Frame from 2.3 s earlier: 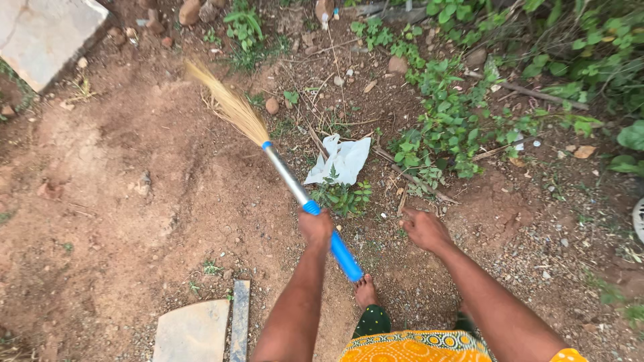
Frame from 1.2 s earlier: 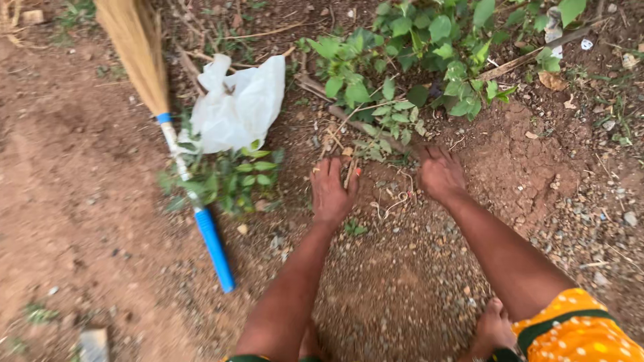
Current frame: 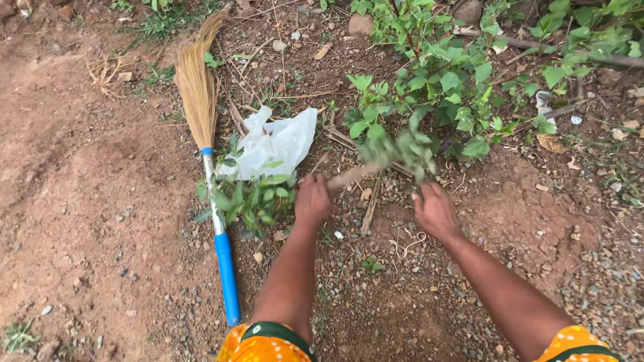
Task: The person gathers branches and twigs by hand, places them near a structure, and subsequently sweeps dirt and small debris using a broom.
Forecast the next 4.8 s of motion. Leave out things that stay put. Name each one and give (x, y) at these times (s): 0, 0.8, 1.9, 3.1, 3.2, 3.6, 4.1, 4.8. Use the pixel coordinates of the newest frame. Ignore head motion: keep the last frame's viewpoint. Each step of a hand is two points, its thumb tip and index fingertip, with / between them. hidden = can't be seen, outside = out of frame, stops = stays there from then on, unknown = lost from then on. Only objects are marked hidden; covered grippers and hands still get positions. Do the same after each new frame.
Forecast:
bundle of thick wooden sticks: (352, 176) (375, 177) (387, 145) (417, 148) (418, 149) (422, 150) (420, 159) (408, 173)
long forked branch: (558, 50) (558, 50) (558, 50) (558, 50) (558, 50) (558, 50) (489, 77) (492, 75)
left hand: (324, 187)/(320, 178) (368, 206)/(354, 195) (400, 172)/(377, 154) (415, 174)/(405, 161) (416, 174)/(403, 160) (416, 180)/(402, 165) (427, 186)/(407, 168) (386, 204)/(382, 195)
right hand: (415, 196)/(420, 182) (407, 204)/(403, 191) (419, 201)/(418, 201) (485, 160)/(502, 153) (502, 159)/(515, 157) (530, 155)/(524, 156) (412, 224)/(408, 225) (499, 158)/(500, 155)

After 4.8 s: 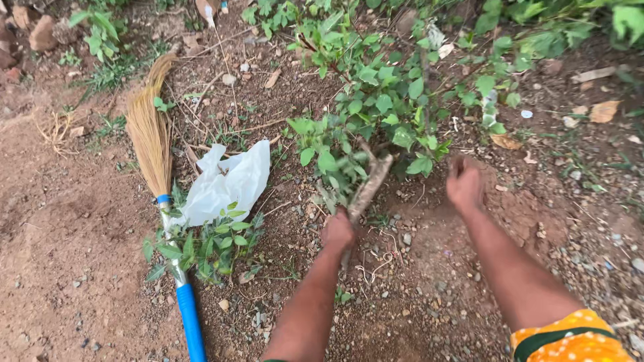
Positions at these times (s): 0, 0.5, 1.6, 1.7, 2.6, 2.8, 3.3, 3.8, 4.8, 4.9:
bundle of thick wooden sticks: (362, 196) (366, 202) (341, 210) (341, 204) (190, 134) (221, 158) (232, 172) (149, 180) (146, 179) (154, 175)
long forked branch: (431, 85) (422, 87) (429, 173) (459, 164) (237, 101) (242, 104) (266, 146) (211, 139) (214, 143) (231, 137)
left hand: (350, 228)/(346, 219) (359, 233)/(344, 214) (327, 248)/(328, 228) (327, 244)/(323, 212) (222, 162)/(215, 138) (237, 184)/(229, 175) (230, 205)/(212, 183) (153, 209)/(127, 205) (156, 218)/(134, 201) (168, 213)/(143, 190)
right hand: (453, 166)/(454, 163) (421, 129)/(421, 124) (407, 224)/(400, 214) (412, 216)/(410, 207) (241, 204)/(237, 191) (231, 231)/(232, 215) (266, 220)/(258, 204) (292, 191)/(295, 159) (312, 101)/(312, 90) (307, 104)/(311, 105)

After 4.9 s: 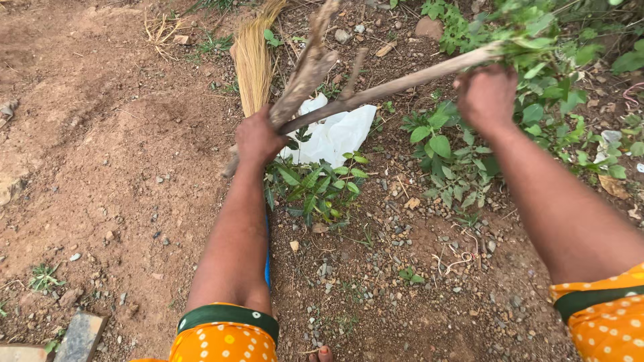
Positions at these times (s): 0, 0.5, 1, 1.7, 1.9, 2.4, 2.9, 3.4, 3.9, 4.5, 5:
white plastic bag: (330, 134) (330, 134) (330, 134) (330, 134) (330, 127) (383, 115) stops
bundle of thick wooden sticks: (289, 101) (254, 83) (274, 63) (261, 48) (266, 75) (256, 96) (251, 115) (241, 123) stops
long forked branch: (387, 88) (302, 55) (316, 43) (311, 14) (313, 39) (291, 61) (284, 73) (263, 79) (258, 85) (258, 87) (258, 82)
bunch of thin dry twigs: (295, 105) (295, 105) (295, 105) (295, 105) (295, 105) (295, 105) (315, 93) (316, 96) (281, 88) (275, 94) (312, 73)
left hand: (287, 142)/(272, 112) (270, 135)/(247, 117) (282, 104)/(264, 88) (269, 92)/(252, 78) (275, 115)/(255, 101) (275, 130)/(253, 123) (269, 142)/(250, 139) (261, 146)/(242, 147) (259, 146)/(247, 151) (258, 153)/(254, 153) (257, 151)/(256, 153)
right hand: (460, 81)/(460, 84) (533, 119)/(552, 109) (391, 154)/(383, 129) (330, 151)/(310, 139) (331, 160)/(318, 152) (407, 111)/(408, 106) (345, 121)/(347, 121) (332, 128)/(338, 119) (299, 120)/(300, 101) (300, 128)/(304, 113) (325, 111)/(338, 102)

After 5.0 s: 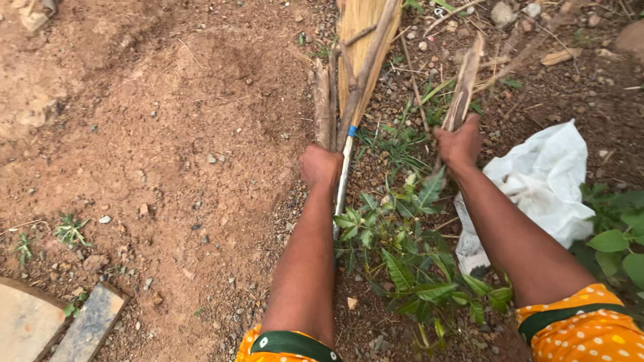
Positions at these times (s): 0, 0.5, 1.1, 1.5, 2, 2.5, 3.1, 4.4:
bundle of thick wooden sticks: (325, 116) (322, 118) (323, 119) (324, 117) (305, 91) (348, 57) hidden hidden
long forked branch: (365, 68) (359, 77) (363, 70) (368, 63) (366, 36) hidden hidden hidden
bunch of thin dry twigs: (461, 96) (395, 105) (473, 100) (475, 164) outside hidden hidden hidden
left hand: (334, 160)/(332, 160) (333, 161)/(327, 160) (334, 160)/(326, 160) (334, 160)/(324, 161) (326, 145)/(294, 131) (524, 284)/(401, 252) unknown
right hand: (437, 130)/(459, 123) (391, 138)/(407, 112) (438, 140)/(463, 125) (453, 185)/(466, 174) (507, 157)/(522, 161) outside unknown

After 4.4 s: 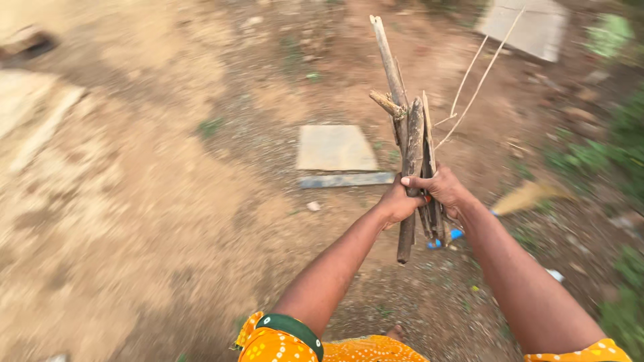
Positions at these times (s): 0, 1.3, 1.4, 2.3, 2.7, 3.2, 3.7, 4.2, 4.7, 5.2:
bundle of thick wooden sticks: (415, 166) (21, 246) (22, 225) outside outside outside outside outside outside outside
long forked branch: (396, 90) outside outside outside outside outside outside outside outside outside
bunch of thin dry twigs: (430, 161) (1, 231) (1, 210) outside outside outside outside outside outside outside
left hand: (429, 199)/(429, 186) (44, 253)/(41, 246) (43, 234)/(48, 227) outside outside outside outside outside outside outside
right hand: (404, 182)/(410, 169) outside/(3, 235) outside/(6, 213) outside outside outside outside outside outside outside

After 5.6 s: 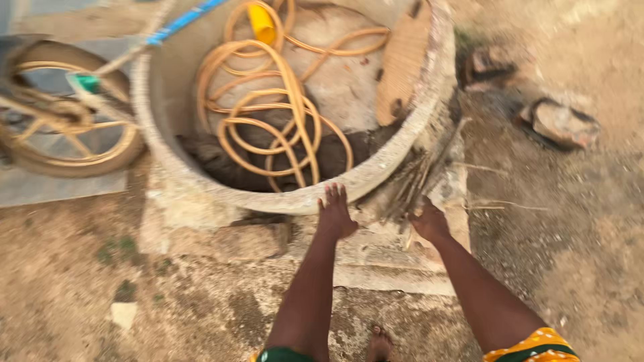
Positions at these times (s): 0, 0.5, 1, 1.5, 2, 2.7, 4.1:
left hand: (356, 224)/(341, 184) (257, 342)/(219, 304) outside outside outside outside unknown
right hand: (408, 215)/(425, 197) (313, 262)/(321, 220) outside outside outside outside unknown

